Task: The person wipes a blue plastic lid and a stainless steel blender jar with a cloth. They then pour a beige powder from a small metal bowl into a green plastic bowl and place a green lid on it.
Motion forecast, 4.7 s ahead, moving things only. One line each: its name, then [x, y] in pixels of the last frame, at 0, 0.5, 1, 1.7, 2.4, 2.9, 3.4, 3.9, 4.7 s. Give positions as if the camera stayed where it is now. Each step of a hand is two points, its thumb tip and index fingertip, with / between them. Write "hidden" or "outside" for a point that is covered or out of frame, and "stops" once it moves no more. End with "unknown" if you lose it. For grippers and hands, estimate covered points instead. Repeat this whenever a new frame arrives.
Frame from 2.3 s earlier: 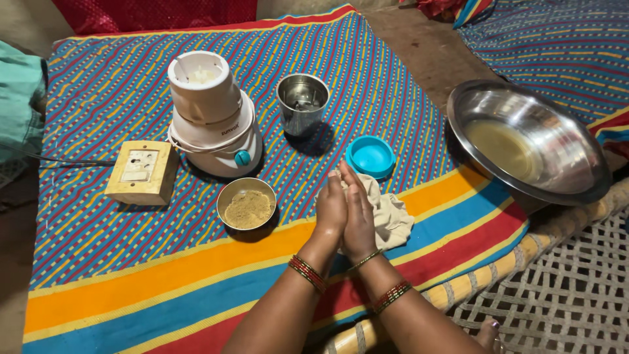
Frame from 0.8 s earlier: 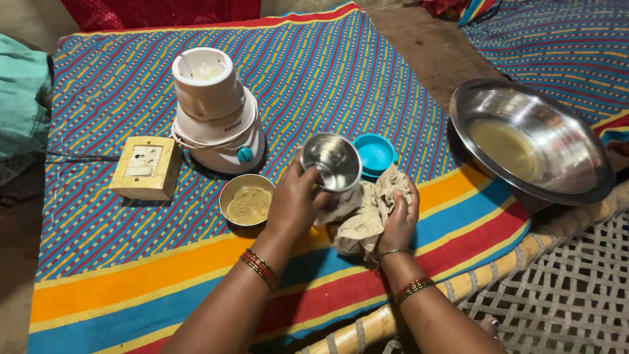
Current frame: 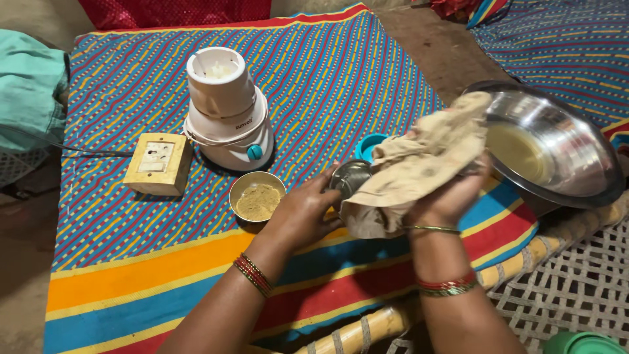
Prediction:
stainless steel blender jar: [352, 183] [349, 188] [347, 204] [343, 179] [364, 165] [368, 158] [370, 172] [365, 168] [366, 166]
beige cloth: [418, 162] [384, 179] [397, 187] [367, 231] [354, 247] [362, 239] [362, 247] [353, 259] [356, 253]
left hand: [340, 223]/[338, 200] [358, 218]/[342, 160] [365, 235]/[354, 169] [319, 154]/[281, 148] [334, 139]/[359, 137] [339, 133]/[337, 137] [354, 141]/[349, 135] [341, 133]/[341, 130] [347, 135]/[344, 126]
right hand: [480, 149]/[454, 118] [356, 190]/[366, 174] [350, 226]/[338, 206] [347, 169]/[340, 161] [342, 180]/[351, 164] [372, 166]/[365, 158] [351, 187]/[353, 166] [364, 177]/[359, 171] [379, 171]/[361, 169]

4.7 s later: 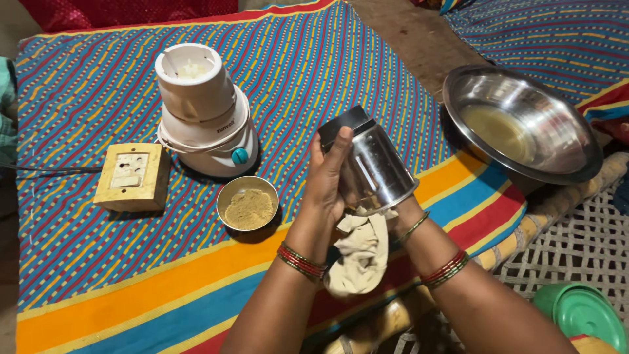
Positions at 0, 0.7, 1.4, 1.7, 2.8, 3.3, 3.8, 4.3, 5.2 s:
stainless steel blender jar: [369, 162] [376, 160] [384, 160] [380, 168] [343, 164] [351, 169] [364, 180] [358, 178] [370, 164]
beige cloth: [360, 253] [362, 243] [365, 240] [362, 251] [438, 192] [386, 230] [412, 209] [385, 226] [378, 246]
left hand: [345, 130]/[338, 121] [352, 131]/[339, 121] [368, 136]/[344, 129] [376, 142]/[350, 131] [301, 151]/[337, 146] [312, 155]/[350, 158] [330, 150]/[366, 159] [332, 147]/[358, 153] [348, 144]/[330, 145]
right hand: [376, 165]/[358, 164] [380, 160]/[368, 155] [382, 161]/[373, 153] [395, 165]/[372, 158] [555, 148]/[559, 141] [394, 199]/[410, 170] [446, 158]/[446, 144] [391, 181]/[391, 166] [350, 179]/[349, 166]

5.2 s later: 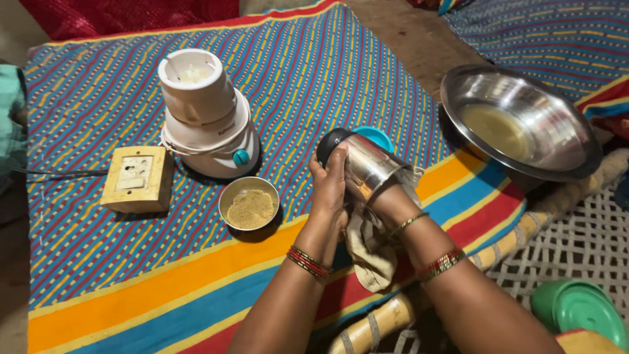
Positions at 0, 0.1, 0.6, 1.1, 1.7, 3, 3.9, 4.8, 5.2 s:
stainless steel blender jar: [362, 165] [359, 165] [348, 167] [339, 163] [341, 162] [352, 168] [353, 168] [356, 172] [352, 166]
beige cloth: [371, 246] [368, 246] [368, 236] [393, 202] [401, 188] [369, 243] [369, 244] [375, 253] [383, 244]
left hand: [339, 146]/[323, 146] [339, 148]/[324, 150] [310, 145]/[339, 151] [298, 146]/[340, 140] [297, 148]/[337, 142] [323, 148]/[344, 151] [326, 151]/[331, 160] [325, 156]/[336, 163] [321, 155]/[342, 161]
right hand: [342, 180]/[342, 167] [346, 172]/[342, 164] [356, 192]/[354, 197] [438, 139]/[438, 135] [472, 138]/[458, 120] [360, 187]/[349, 165] [342, 191]/[341, 160] [338, 188]/[329, 171] [351, 182]/[346, 156]

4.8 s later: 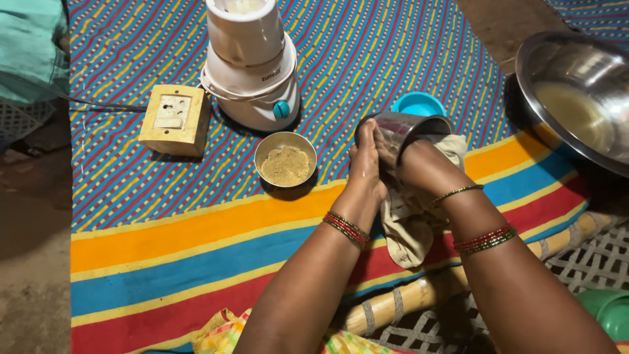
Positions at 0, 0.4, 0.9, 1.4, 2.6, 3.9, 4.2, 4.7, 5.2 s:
stainless steel blender jar: [398, 138] [395, 131] [401, 143] [391, 140] [396, 149] [392, 155] [389, 175] [381, 197] [381, 175]
beige cloth: [409, 218] [418, 211] [418, 218] [414, 218] [411, 224] [408, 207] [451, 170] [395, 162] [399, 220]
left hand: [369, 118]/[378, 128] [365, 117]/[385, 125] [372, 125]/[368, 137] [364, 125]/[364, 144] [366, 132]/[354, 143] [347, 141]/[379, 151] [339, 157]/[377, 168] [315, 178]/[347, 180] [375, 172]/[313, 148]
right hand: [379, 151]/[371, 133] [394, 145]/[392, 118] [390, 166]/[381, 148] [383, 159]/[374, 132] [397, 182]/[392, 175] [411, 161]/[411, 158] [517, 103]/[491, 102] [409, 135]/[390, 133] [418, 130]/[394, 129]

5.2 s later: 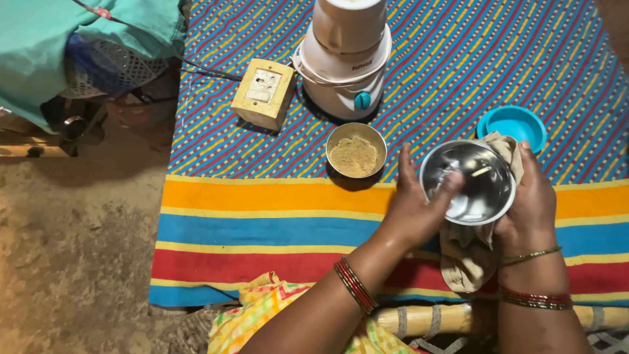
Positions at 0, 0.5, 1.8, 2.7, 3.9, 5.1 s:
stainless steel blender jar: [467, 184] [463, 168] [462, 205] [458, 167] [460, 172] [491, 160]
beige cloth: [474, 236] [476, 218] [496, 251] [483, 226] [489, 209] [463, 251]
left hand: [465, 179]/[400, 140] [474, 198]/[467, 185] [426, 134]/[417, 178] [479, 145]/[390, 120] [484, 145]/[400, 106] [512, 217]/[433, 123]
right hand: [525, 144]/[496, 137] [520, 148]/[510, 134] [507, 160]/[464, 154] [524, 121]/[501, 110] [548, 115]/[512, 103] [502, 168]/[480, 147]

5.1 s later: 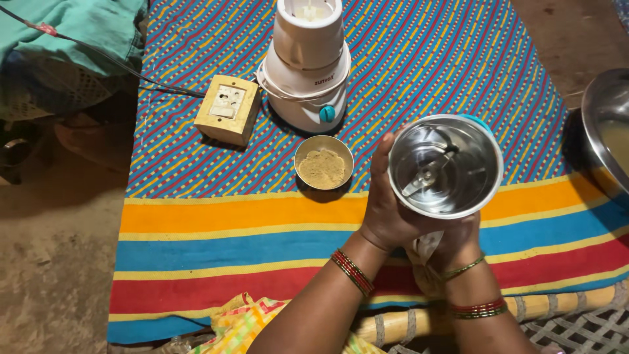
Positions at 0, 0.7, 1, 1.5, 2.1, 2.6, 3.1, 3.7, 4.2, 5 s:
stainless steel blender jar: [443, 169] [434, 190] [428, 189] [434, 192] [436, 193] [427, 193] [430, 190] [429, 192] [438, 188] [419, 172]
beige cloth: [427, 256] [510, 194] [453, 229] [454, 243] [453, 244] [460, 233] [453, 238] [448, 244] [458, 239] [453, 238]
left hand: [466, 222]/[388, 139] [443, 236]/[408, 148] [436, 234]/[411, 150] [443, 236]/[429, 148] [439, 237]/[431, 154] [438, 236]/[417, 148] [436, 231]/[428, 153] [438, 232]/[429, 154] [439, 230]/[423, 149] [400, 150]/[380, 129]
right hand: [455, 175]/[434, 156] [598, 150]/[596, 134] [435, 213]/[424, 190] [428, 220]/[422, 208] [427, 215]/[428, 204] [443, 180]/[441, 171] [432, 222]/[418, 214] [435, 220]/[420, 204] [456, 207]/[446, 190] [442, 154]/[451, 131]

